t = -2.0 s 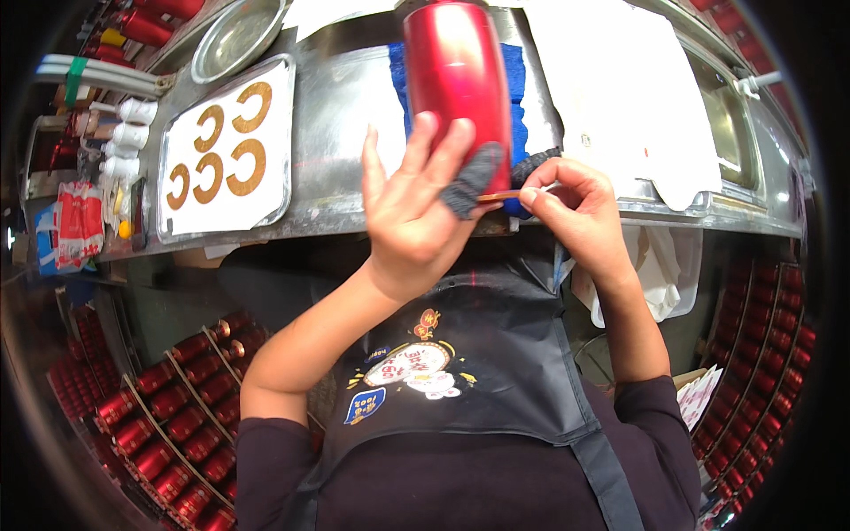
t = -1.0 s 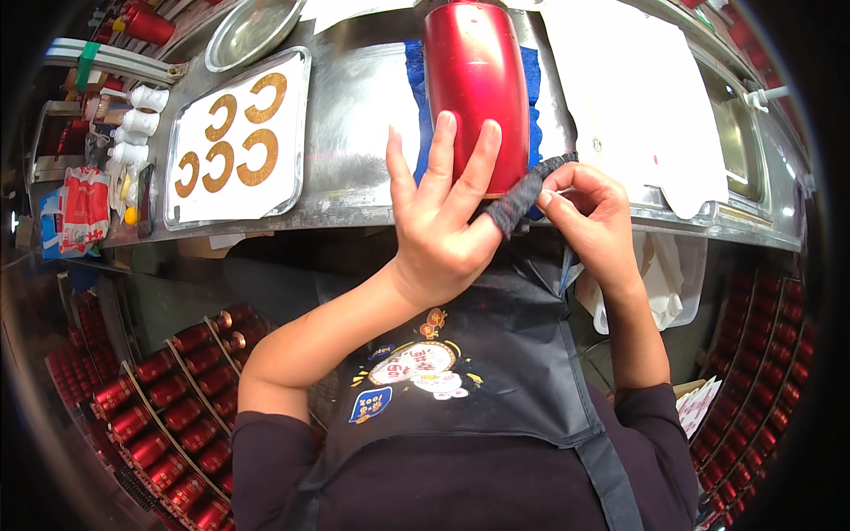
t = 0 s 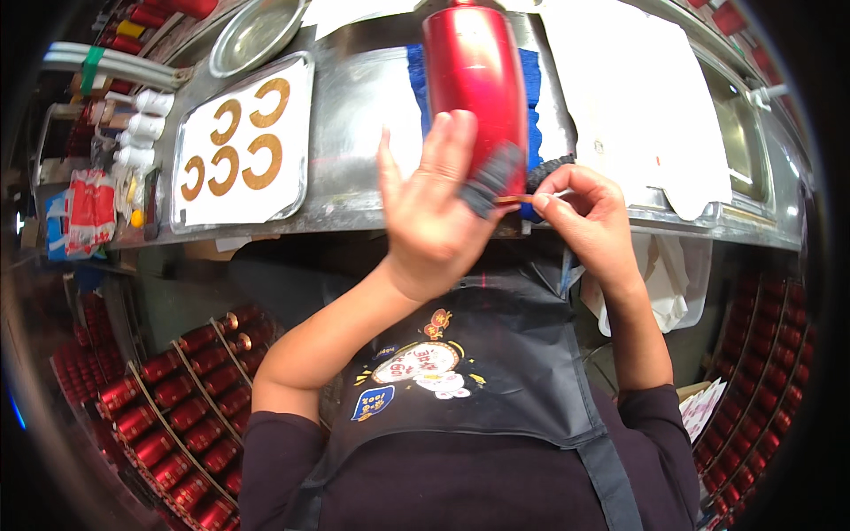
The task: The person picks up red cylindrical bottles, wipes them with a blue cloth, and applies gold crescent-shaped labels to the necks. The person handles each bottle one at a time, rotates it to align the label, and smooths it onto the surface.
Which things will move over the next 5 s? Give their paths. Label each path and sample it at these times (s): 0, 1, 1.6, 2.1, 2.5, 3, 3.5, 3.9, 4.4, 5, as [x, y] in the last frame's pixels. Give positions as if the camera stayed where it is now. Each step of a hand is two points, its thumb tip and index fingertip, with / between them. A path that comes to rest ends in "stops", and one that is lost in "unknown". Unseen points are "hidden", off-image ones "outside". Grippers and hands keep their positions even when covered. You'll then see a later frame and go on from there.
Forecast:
red cylindrical bottle: [475, 93] [475, 101] [474, 107] [474, 104] [473, 103] [470, 103] [470, 103] [466, 103] stops
blue squeegee: [566, 271] [568, 272] [541, 251] hidden hidden hidden hidden hidden hidden [506, 272]
thin gold strip decal: [507, 199] [514, 200] [482, 205] [490, 204] [493, 204] [485, 203] [497, 205] [472, 208] [485, 205] [462, 204]
left hand: [495, 208]/[497, 162] [472, 222]/[482, 204] [452, 239]/[432, 195] [457, 245]/[441, 207] [463, 250]/[453, 207] [434, 201]/[416, 146] [452, 201]/[438, 153] [455, 204]/[433, 150] [454, 254]/[444, 211] [448, 247]/[436, 197]
right hand: [534, 200]/[540, 206] [534, 200]/[540, 204] [490, 225]/[528, 183] [473, 203]/[527, 164] [468, 200]/[523, 161] [464, 207]/[526, 164] [470, 199]/[522, 161] [499, 192]/[517, 167] [457, 201]/[520, 160] [489, 194]/[516, 164]

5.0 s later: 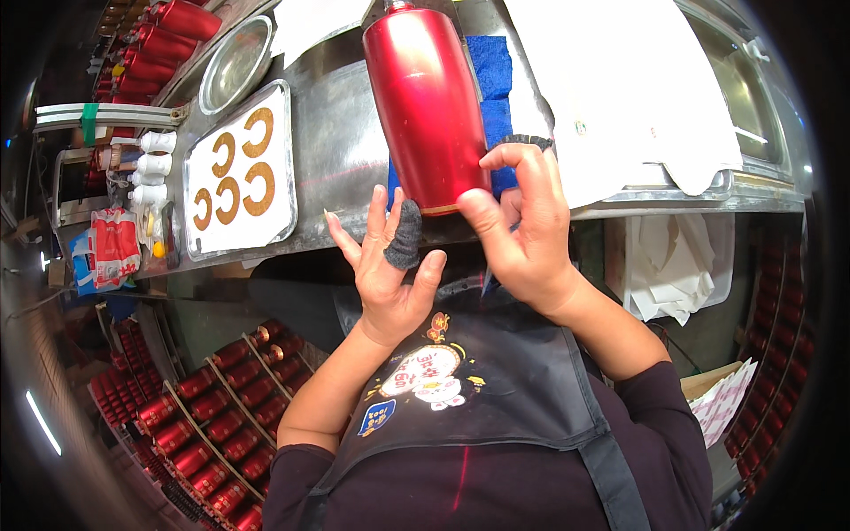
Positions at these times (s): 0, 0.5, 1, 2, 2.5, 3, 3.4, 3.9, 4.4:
red cylindrical bottle: [426, 109] [425, 104] [427, 100] [442, 100] [444, 92] [441, 98] [441, 105] [447, 114] [453, 111]
blue squeegee: [489, 276] [511, 267] [528, 259] [519, 294] [597, 247] [653, 207] [663, 107] [621, 25] [619, 10]
thin gold strip decal: [441, 210] [451, 203] [456, 200] [464, 195] [473, 203] [464, 202] [468, 215] hidden hidden
gold-lettered label decal: hidden hidden hidden hidden hidden hidden hidden [597, 44] [586, 5]
left hand: [438, 253]/[418, 205] [437, 248]/[423, 214] [468, 237]/[443, 229] [451, 192]/[407, 128] [467, 194]/[470, 135] [462, 193]/[432, 127] [464, 206]/[433, 135] [468, 221]/[453, 160] [475, 216]/[443, 149]
right hand: [464, 197]/[488, 162] [474, 192]/[488, 162] [526, 184]/[514, 157] [517, 231]/[507, 201] [518, 242]/[490, 217] [635, 144]/[651, 138] [618, 69]/[647, 59] [575, 1]/outside outside

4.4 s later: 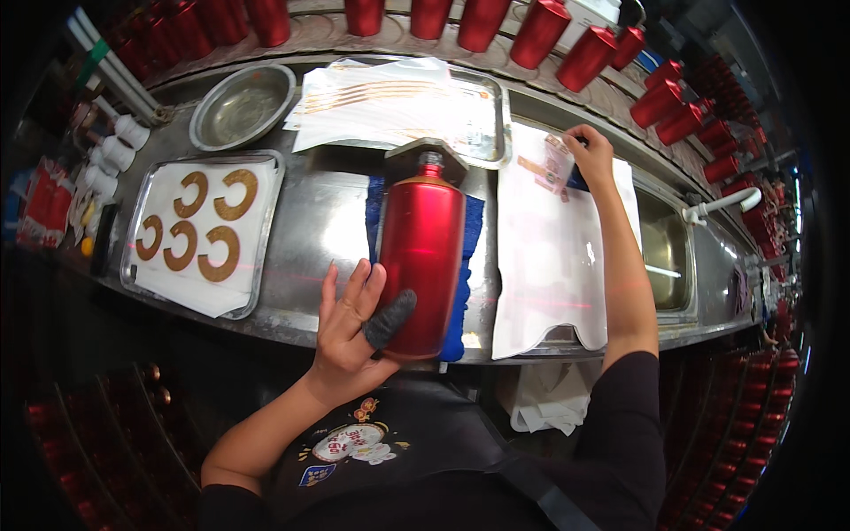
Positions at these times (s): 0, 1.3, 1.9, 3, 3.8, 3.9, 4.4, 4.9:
blue squeegee: [578, 177] [517, 240] [505, 338] [508, 341] [499, 355] [489, 361] [497, 354] [498, 353]
gold-lettered label decal: [551, 166] [425, 260] [416, 261] [429, 265] [431, 272] stops
left hand: [410, 344]/[405, 294] [387, 299]/[375, 255] [362, 282]/[352, 234] [388, 319]/[356, 211] [410, 326]/[406, 233] [415, 328]/[421, 249] [396, 309]/[379, 221] [394, 314]/[375, 222]
right hand: [566, 139]/[568, 136] [492, 154]/[482, 145] [454, 304]/[478, 237] [453, 328]/[487, 212] [449, 331]/[465, 229] [438, 335]/[439, 252] [435, 321]/[460, 214] [433, 319]/[463, 208]

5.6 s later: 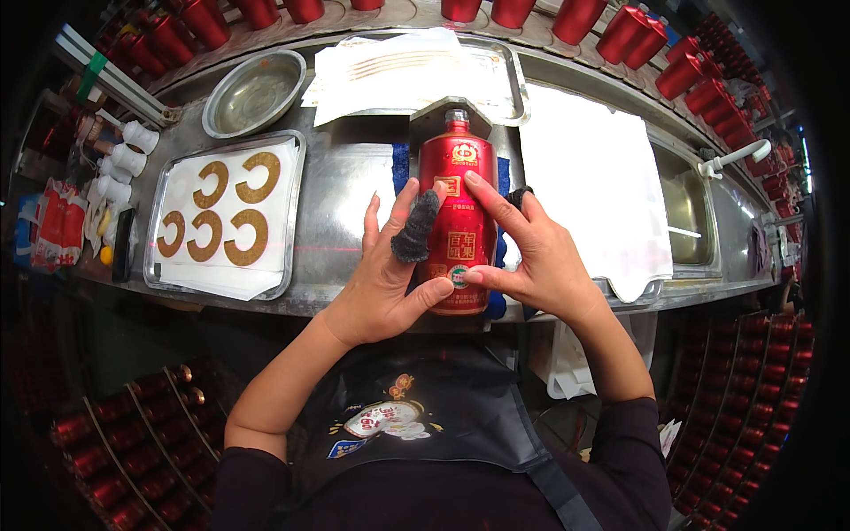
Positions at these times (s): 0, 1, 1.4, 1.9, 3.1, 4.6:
blue squeegee: [530, 309] [528, 305] [528, 307] [536, 307] [537, 312] [441, 215]
gold-lettered label decal: [460, 226] [459, 226] [459, 227] [460, 228] [462, 229] [469, 247]
left hand: [452, 288]/[446, 203] [442, 279]/[433, 190] [439, 274]/[437, 193] [439, 287]/[432, 191] [452, 289]/[447, 194] [464, 315]/[417, 200]
right hand: [464, 282]/[473, 179] [469, 262]/[475, 178] [471, 268]/[478, 180] [477, 284]/[487, 177] [473, 285]/[477, 186] [458, 198]/[437, 179]

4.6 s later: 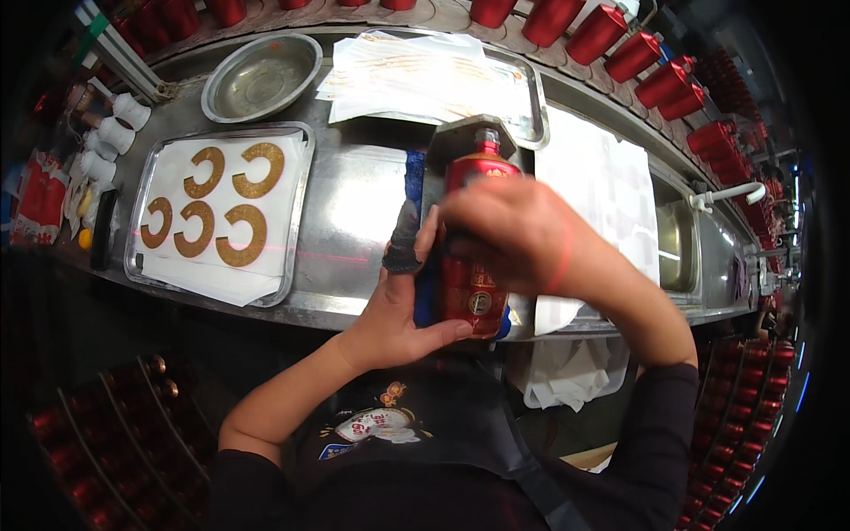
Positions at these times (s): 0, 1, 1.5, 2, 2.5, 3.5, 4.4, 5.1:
red cylindrical bottle: [475, 246] [477, 240] [474, 238] [470, 238] [464, 237] [462, 234] [466, 230] [461, 226]
blue squeegee: [462, 239] [528, 164] [477, 344] [483, 347] [519, 340] [526, 301] [513, 307] [458, 292]
gold-lettered label decal: [481, 269] [480, 249] [481, 244] [472, 243] [465, 240] [441, 237] [493, 241] [480, 229]
left hand: [466, 332]/[432, 216] [428, 276]/[404, 207] [415, 330]/[393, 233] [474, 315]/[472, 239] [467, 326]/[428, 214] [444, 309]/[427, 222] [458, 320]/[467, 281] [453, 303]/[411, 245]
right hand: [479, 223]/[464, 204] [522, 188]/[530, 178] [483, 344]/[473, 348] [488, 353]/[492, 360] [522, 322]/[534, 319] [530, 276]/[539, 276] [494, 306]/[514, 297] [444, 297]/[435, 280]

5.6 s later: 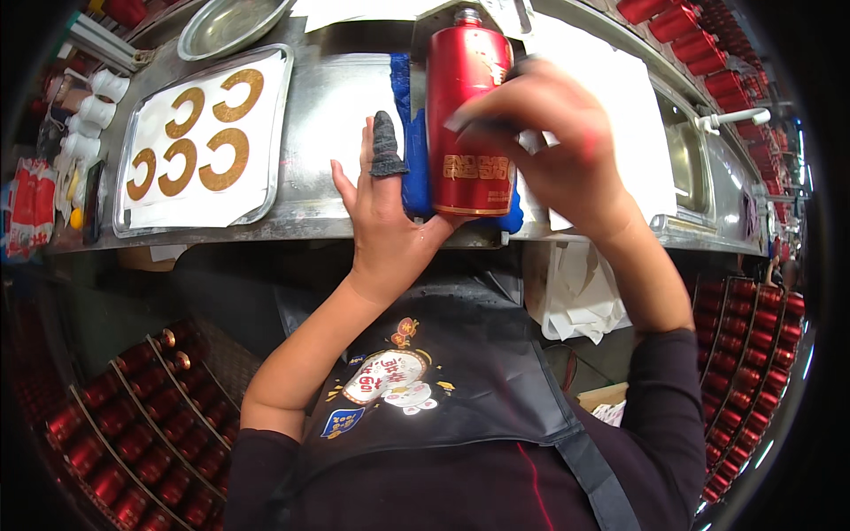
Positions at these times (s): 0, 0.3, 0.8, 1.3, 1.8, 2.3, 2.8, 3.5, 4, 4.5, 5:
red cylindrical bottle: [470, 117] [472, 116] [477, 114] [472, 116] [469, 116] [468, 113] [464, 118] [474, 115] [479, 122] [343, 211] [187, 380]
blue squeegee: [489, 129] [545, 190] [487, 65] [532, 48] [518, 188] [499, 205] [523, 199] [519, 24] [604, 200] [492, 262] hidden
gold-lettered label decal: [497, 139] [500, 126] [495, 129] [486, 133] [457, 132] [445, 122] [427, 123] [451, 125] [478, 124] [392, 183] hidden
left hand: [465, 211]/[399, 130] [479, 213]/[458, 123] [477, 224]/[435, 115] [461, 222]/[427, 123] [452, 218]/[428, 125] [455, 218]/[441, 146] [444, 218]/[431, 157] [355, 75]/[378, 103] [471, 10]/[451, 33] [261, 78]/[272, 69] [185, 378]/[185, 385]
right hand: [489, 141]/[486, 124] [524, 203]/[542, 181] [489, 70]/[500, 62] [517, 52]/[529, 44] [498, 177]/[498, 154] [507, 220]/[505, 214] [525, 182]/[531, 187] [503, 24]/[522, 23] [606, 166]/[599, 165] [425, 301]/[432, 147] [312, 130]/[274, 78]

